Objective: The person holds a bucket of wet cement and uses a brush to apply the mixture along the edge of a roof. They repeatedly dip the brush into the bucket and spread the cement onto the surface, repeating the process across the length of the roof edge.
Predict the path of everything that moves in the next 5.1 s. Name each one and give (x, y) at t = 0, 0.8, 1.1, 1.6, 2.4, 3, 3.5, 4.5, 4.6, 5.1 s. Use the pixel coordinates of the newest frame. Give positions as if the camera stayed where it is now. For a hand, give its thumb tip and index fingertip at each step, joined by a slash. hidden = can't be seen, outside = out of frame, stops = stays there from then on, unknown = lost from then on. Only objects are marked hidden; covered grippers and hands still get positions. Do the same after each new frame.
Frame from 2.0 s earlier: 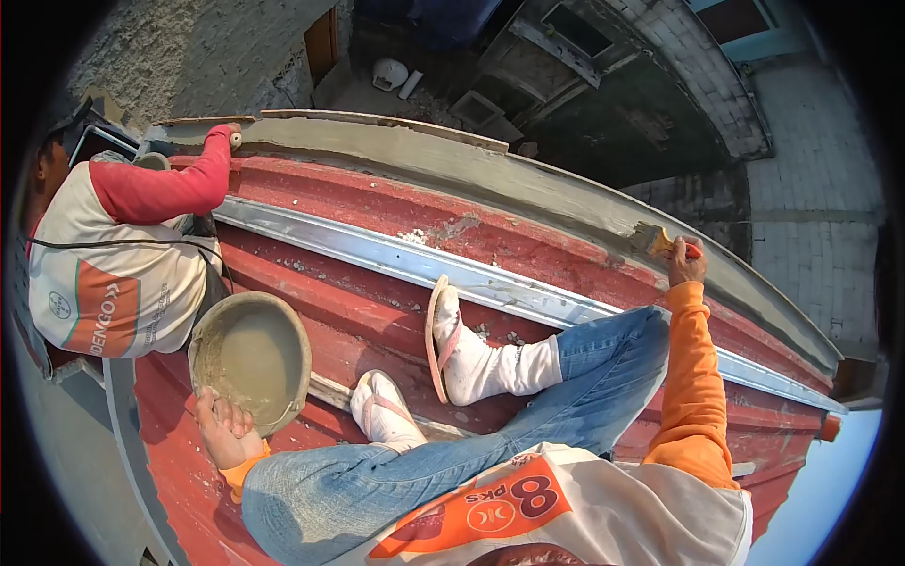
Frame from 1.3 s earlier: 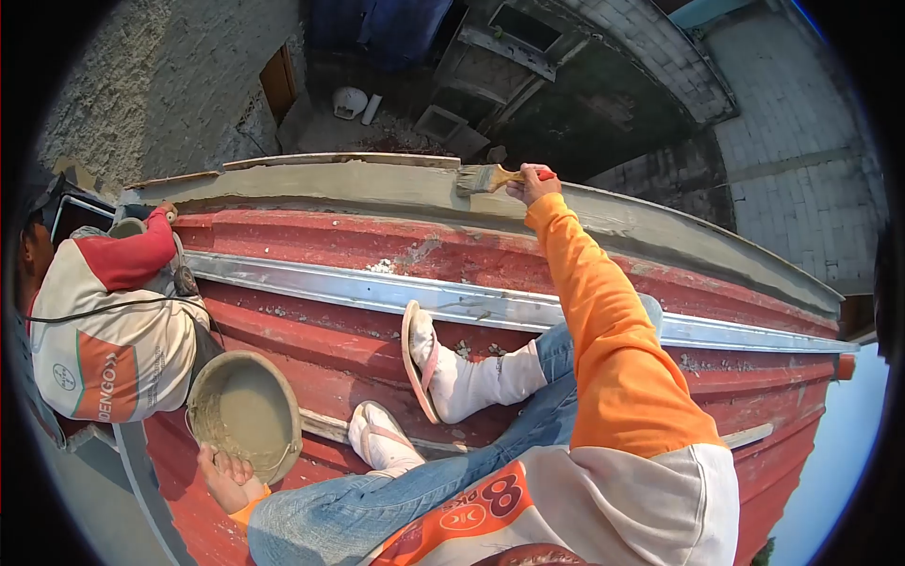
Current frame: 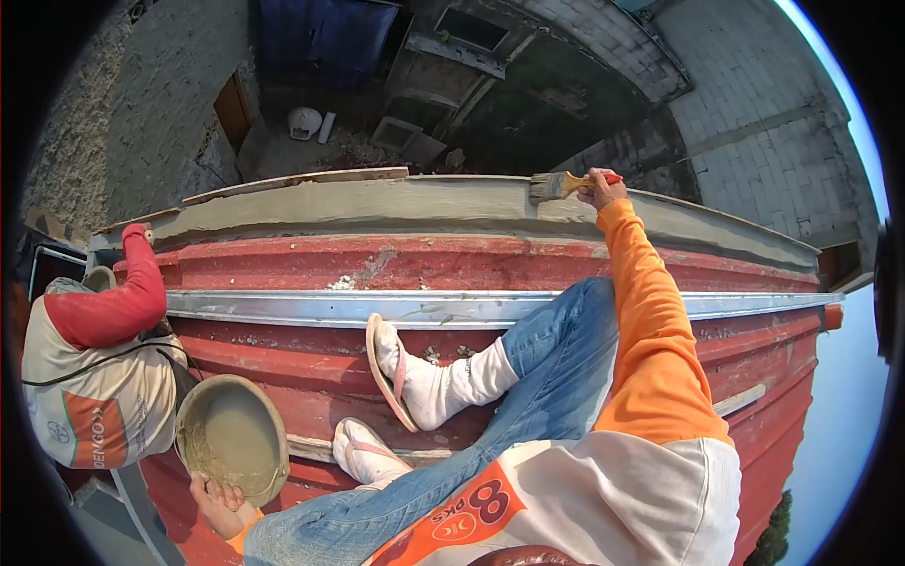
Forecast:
wooden paintbrush with red-tipped handle: (567, 184) (469, 189) (660, 216) (564, 192) (258, 217) (591, 204) (406, 186) (501, 130) (490, 123) (406, 154)
right hand: (589, 168)/(589, 171) (477, 192)/(483, 190) (650, 207)/(655, 205) (563, 196)/(568, 194) (258, 213)/(262, 204) (610, 188)/(610, 191) (390, 195)/(394, 188) (520, 109)/(520, 113) (514, 105)/(513, 108) (426, 130)/(426, 133)

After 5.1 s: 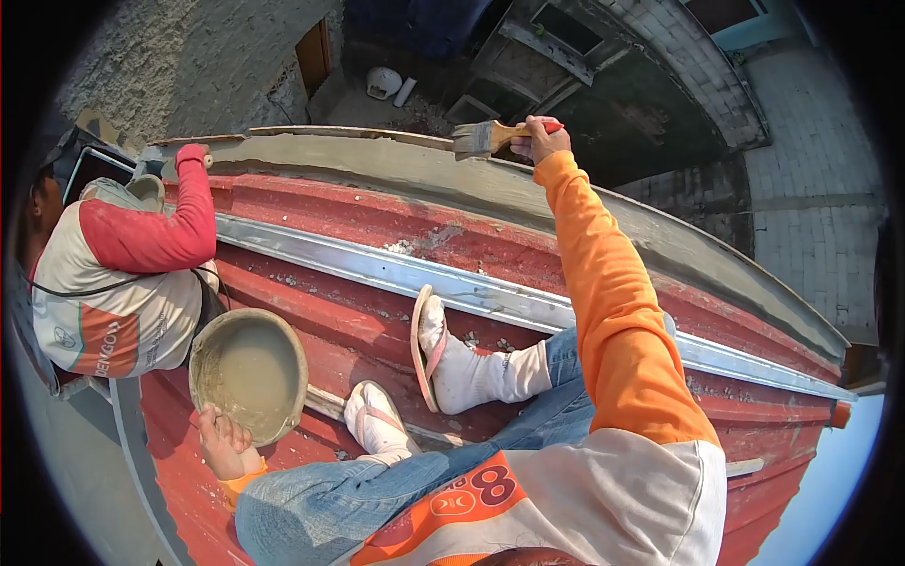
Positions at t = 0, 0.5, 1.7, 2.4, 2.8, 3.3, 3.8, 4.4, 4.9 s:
cement-stained bucket with wire handle: (247, 376) (251, 379) (246, 378) (263, 375) (280, 390) (327, 393) (319, 404) (260, 436) (269, 446)
wooden paintbrush with red-tipped handle: (499, 136) (457, 154) (347, 180) (718, 289) (676, 288) (438, 369) (376, 366) (290, 393) (296, 389)
left hand: (200, 406)/(214, 414) (202, 409)/(216, 421) (197, 409)/(210, 414) (198, 394)/(212, 399) (181, 397)/(195, 415) (198, 399)/(210, 430) (203, 373)/(213, 399) (158, 405)/(170, 421) (155, 435)/(170, 449)
right hand: (524, 117)/(524, 120) (482, 137)/(481, 141) (344, 189)/(350, 180) (726, 289)/(727, 287) (685, 285)/(687, 276) (467, 370)/(464, 350) (516, 316)/(516, 284) (659, 296)/(661, 301) (638, 295)/(641, 303)

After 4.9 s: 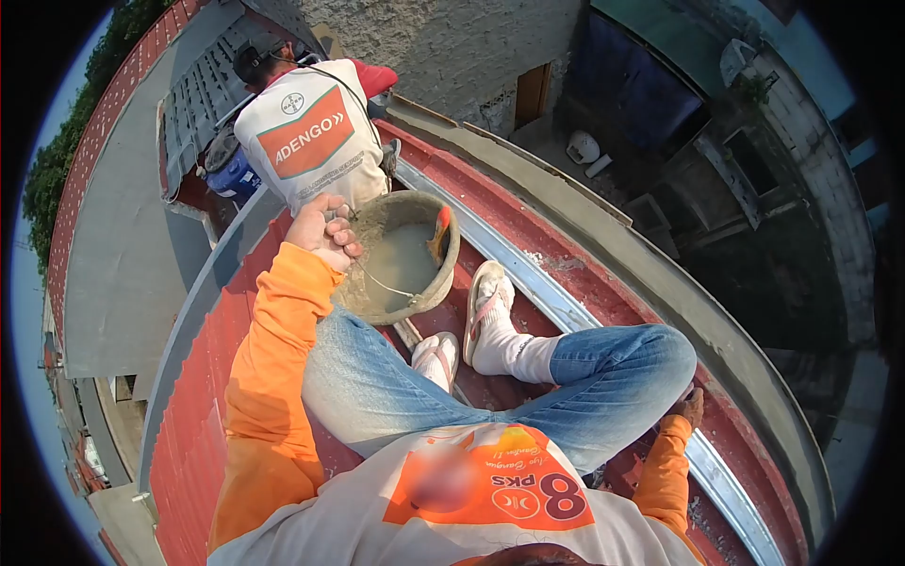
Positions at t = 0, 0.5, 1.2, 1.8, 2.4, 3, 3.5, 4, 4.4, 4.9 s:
cement-stained bucket with wire handle: (396, 256) (357, 268) (343, 273) (420, 207) (430, 177) (413, 164) (404, 149) (427, 172) (439, 190) (412, 179)
wooden paintbrush with red-tipped handle: (440, 236) (395, 245) (362, 231) (442, 173) (461, 173) (444, 165) (430, 146) (457, 178) (469, 200) (442, 184)
left hand: (339, 197)/(341, 210) (300, 214)/(303, 226) (253, 226)/(258, 237) (330, 158)/(332, 168) (366, 140)/(372, 147) (367, 136)/(374, 145) (372, 133)/(377, 140) (397, 152)/(395, 158) (411, 163)/(402, 169) (404, 169)/(396, 176)
right hand: (691, 383)/(691, 395) (688, 384)/(688, 396) (674, 376)/(675, 383) (633, 349)/(637, 345) stops

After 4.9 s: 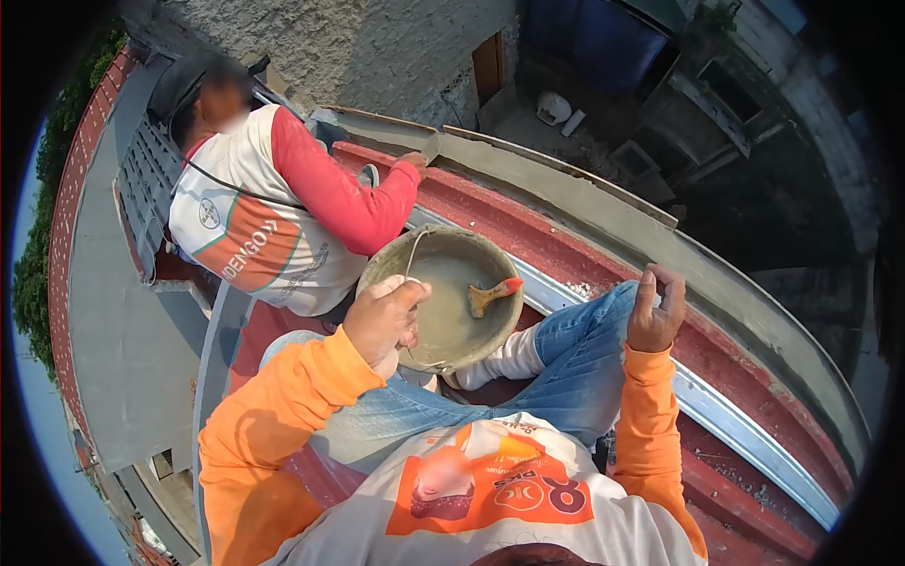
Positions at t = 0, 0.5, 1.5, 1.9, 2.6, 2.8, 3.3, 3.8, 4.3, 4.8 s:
cement-stained bucket with wire handle: (441, 297) (481, 309) (520, 335) (488, 292) (426, 256) (410, 254) (378, 264) (372, 241) (394, 243) (405, 260)
wooden paintbrush with red-tipped handle: (491, 296) (498, 307) (465, 282) (480, 283) (501, 256) (502, 253) (540, 151) (572, 174) (518, 143) (726, 268)
left hand: (423, 284)/(414, 299) (418, 287)/(410, 304) (460, 288)/(464, 304) (415, 271)/(411, 289) (390, 251)/(382, 261) (385, 249)/(376, 261) (332, 279)/(331, 289) (321, 261)/(324, 279) (331, 259)/(331, 276) (342, 261)/(342, 277)
right hand: (650, 285)/(654, 277) (501, 301)/(519, 279) (458, 302)/(469, 293) (474, 290)/(483, 282) (549, 229)/(537, 240) (554, 226)/(543, 234) (572, 141)/(566, 147) (591, 160)/(591, 166) (540, 132)/(538, 139) (754, 260)/(749, 265)

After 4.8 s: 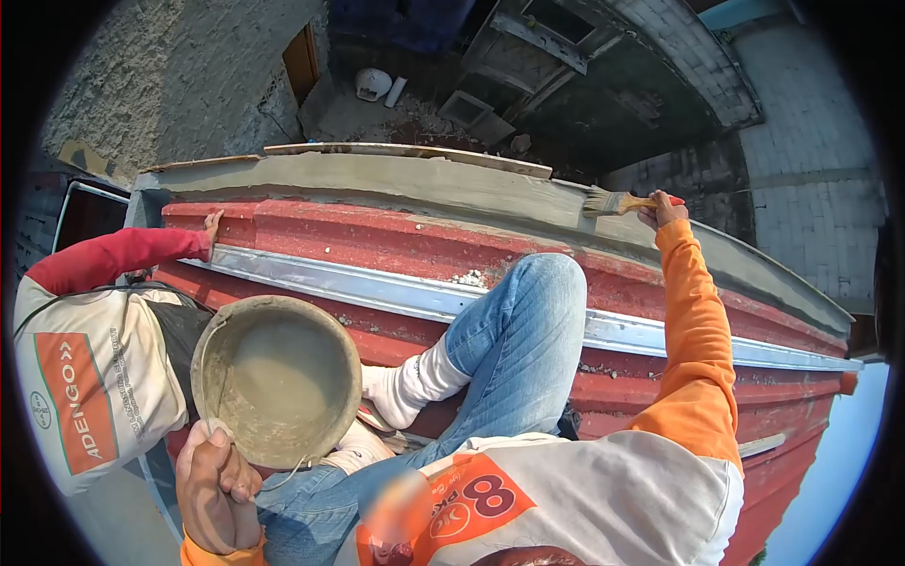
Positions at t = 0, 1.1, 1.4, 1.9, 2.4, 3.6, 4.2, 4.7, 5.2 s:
cement-stained bucket with wire handle: (276, 382) (231, 393) (250, 390) (286, 385) (249, 395) (292, 395) (271, 367) (229, 331) (221, 346)
wooden paintbrush with red-tipped handle: (624, 204) (447, 179) (433, 199) (325, 282) (411, 178) (642, 229) (647, 213) (742, 234) (248, 355)
left hand: (209, 428)/(222, 444) (195, 433)/(207, 446) (190, 429)/(204, 439) (186, 419)/(198, 435) (187, 423)/(197, 438) (193, 412)/(204, 430) (156, 368)/(167, 378) (147, 335)/(161, 344) (175, 350)/(184, 359)
right hand: (653, 188)/(649, 193) (467, 158)/(467, 163) (489, 172)/(476, 182) (378, 215)/(365, 233) (431, 152)/(432, 162) (672, 217)/(666, 221) (686, 208)/(678, 212) (758, 237)/(754, 243) (246, 360)/(239, 349)

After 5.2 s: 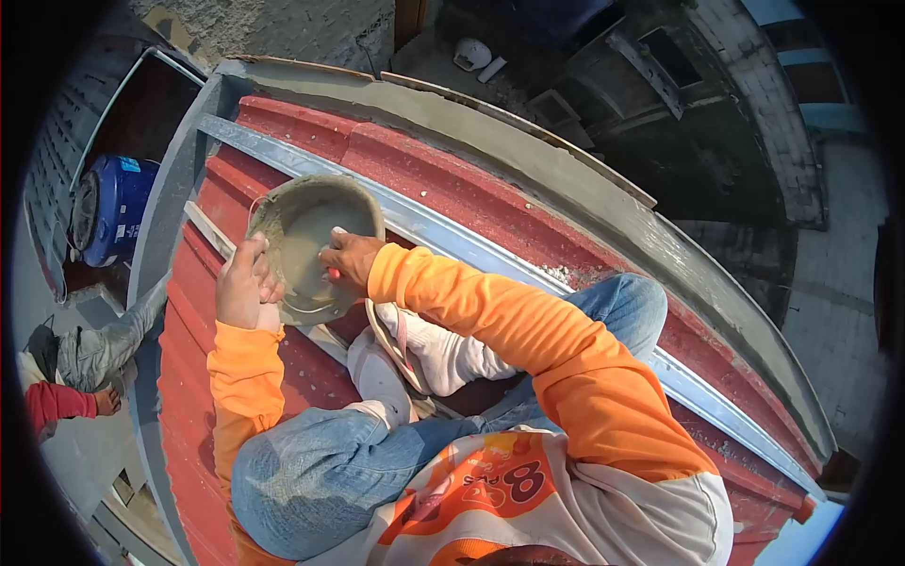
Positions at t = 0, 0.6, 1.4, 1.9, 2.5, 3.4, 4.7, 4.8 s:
cement-stained bucket with wire handle: (314, 248) (281, 259) (273, 261) (271, 261) (280, 259) (297, 260) (256, 269) (256, 263)
wooden paintbrush with red-tipped handle: (330, 269) (447, 129) (424, 130) (461, 139) (576, 214) (534, 182) (353, 93) (340, 74)
left hand: (252, 234)/(259, 248) (237, 254)/(244, 262) (235, 258)/(238, 268) (236, 256)/(240, 264) (237, 249)/(245, 260) (242, 256)/(244, 275) (236, 268)/(240, 281) (237, 260)/(239, 275)
right hand: (325, 273)/(321, 259) (458, 128)/(460, 126) (440, 130)/(439, 126) (477, 140)/(478, 136) (587, 206)/(586, 204) (561, 185)/(558, 180) (362, 83)/(362, 80) (358, 59)/(358, 60)

